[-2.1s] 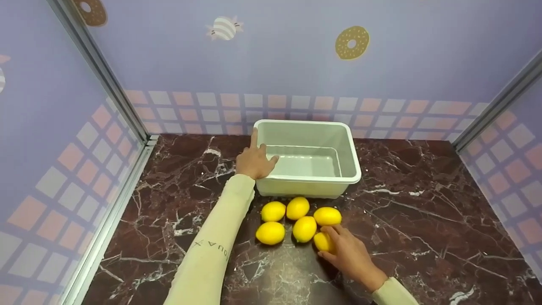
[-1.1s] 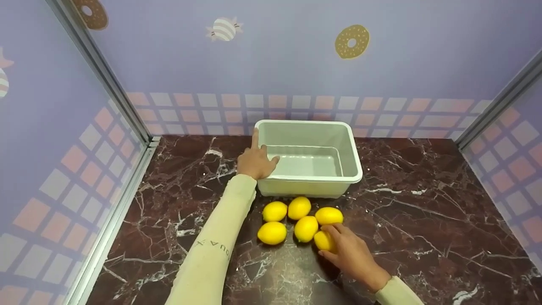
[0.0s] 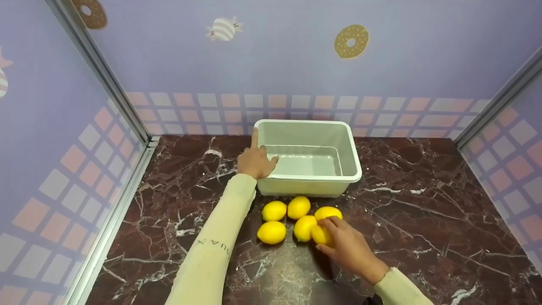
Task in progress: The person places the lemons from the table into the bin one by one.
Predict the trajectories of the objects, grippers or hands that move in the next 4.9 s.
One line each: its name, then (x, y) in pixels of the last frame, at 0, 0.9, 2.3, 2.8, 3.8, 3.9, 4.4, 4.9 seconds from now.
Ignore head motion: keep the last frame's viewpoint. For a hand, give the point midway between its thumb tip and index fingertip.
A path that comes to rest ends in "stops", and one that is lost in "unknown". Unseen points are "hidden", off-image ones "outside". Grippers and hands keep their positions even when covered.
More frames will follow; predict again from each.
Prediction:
yellow lemon: (323, 235) (321, 231) (316, 225) (310, 223) (301, 217) (301, 216) (302, 212) (302, 207)
right hand: (315, 231) (313, 227) (308, 221) (303, 219) (293, 213) (293, 212) (293, 208) (294, 204)

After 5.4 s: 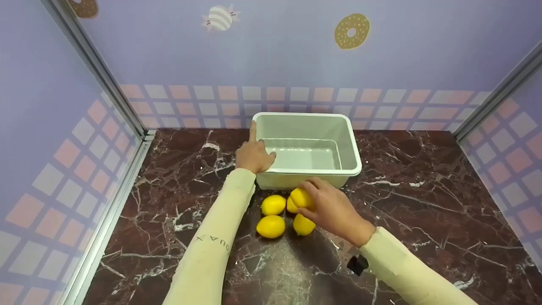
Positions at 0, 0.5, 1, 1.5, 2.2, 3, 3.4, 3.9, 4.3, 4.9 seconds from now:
yellow lemon: (302, 197) (304, 193) (304, 188) (304, 184) (302, 179) (301, 169) (302, 164) (304, 158) (305, 155) (302, 150)
right hand: (295, 193) (295, 189) (295, 185) (296, 181) (294, 176) (293, 166) (294, 161) (296, 155) (296, 152) (294, 149)

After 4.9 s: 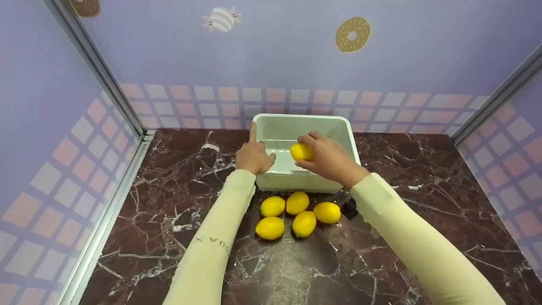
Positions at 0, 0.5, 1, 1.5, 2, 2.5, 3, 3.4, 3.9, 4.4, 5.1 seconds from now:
yellow lemon: (302, 152) (301, 151) (303, 146) (302, 144) (303, 141) (302, 140) (302, 140) (303, 140) (323, 166) hidden hidden
right hand: (294, 150) (292, 149) (295, 145) (295, 142) (295, 139) (294, 138) (295, 139) (296, 139) (297, 138) (299, 138) (304, 141)

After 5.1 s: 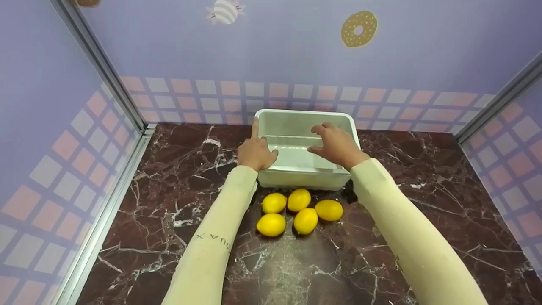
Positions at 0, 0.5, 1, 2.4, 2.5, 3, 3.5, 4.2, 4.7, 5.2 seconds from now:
right hand: (307, 138) (306, 141) (307, 144) (301, 151) (301, 152) (298, 154) (296, 157) (294, 164) (295, 168) (299, 171)

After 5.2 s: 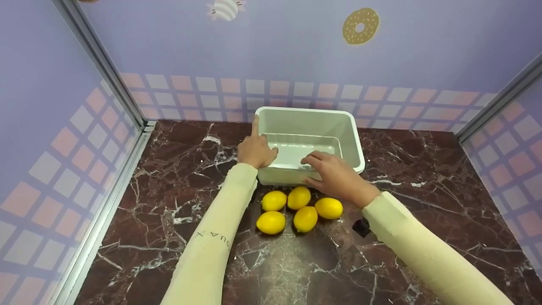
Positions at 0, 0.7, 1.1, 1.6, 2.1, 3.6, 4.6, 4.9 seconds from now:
right hand: (299, 169) (301, 179) (304, 182) (308, 185) (312, 192) (320, 203) (318, 208) (317, 209)

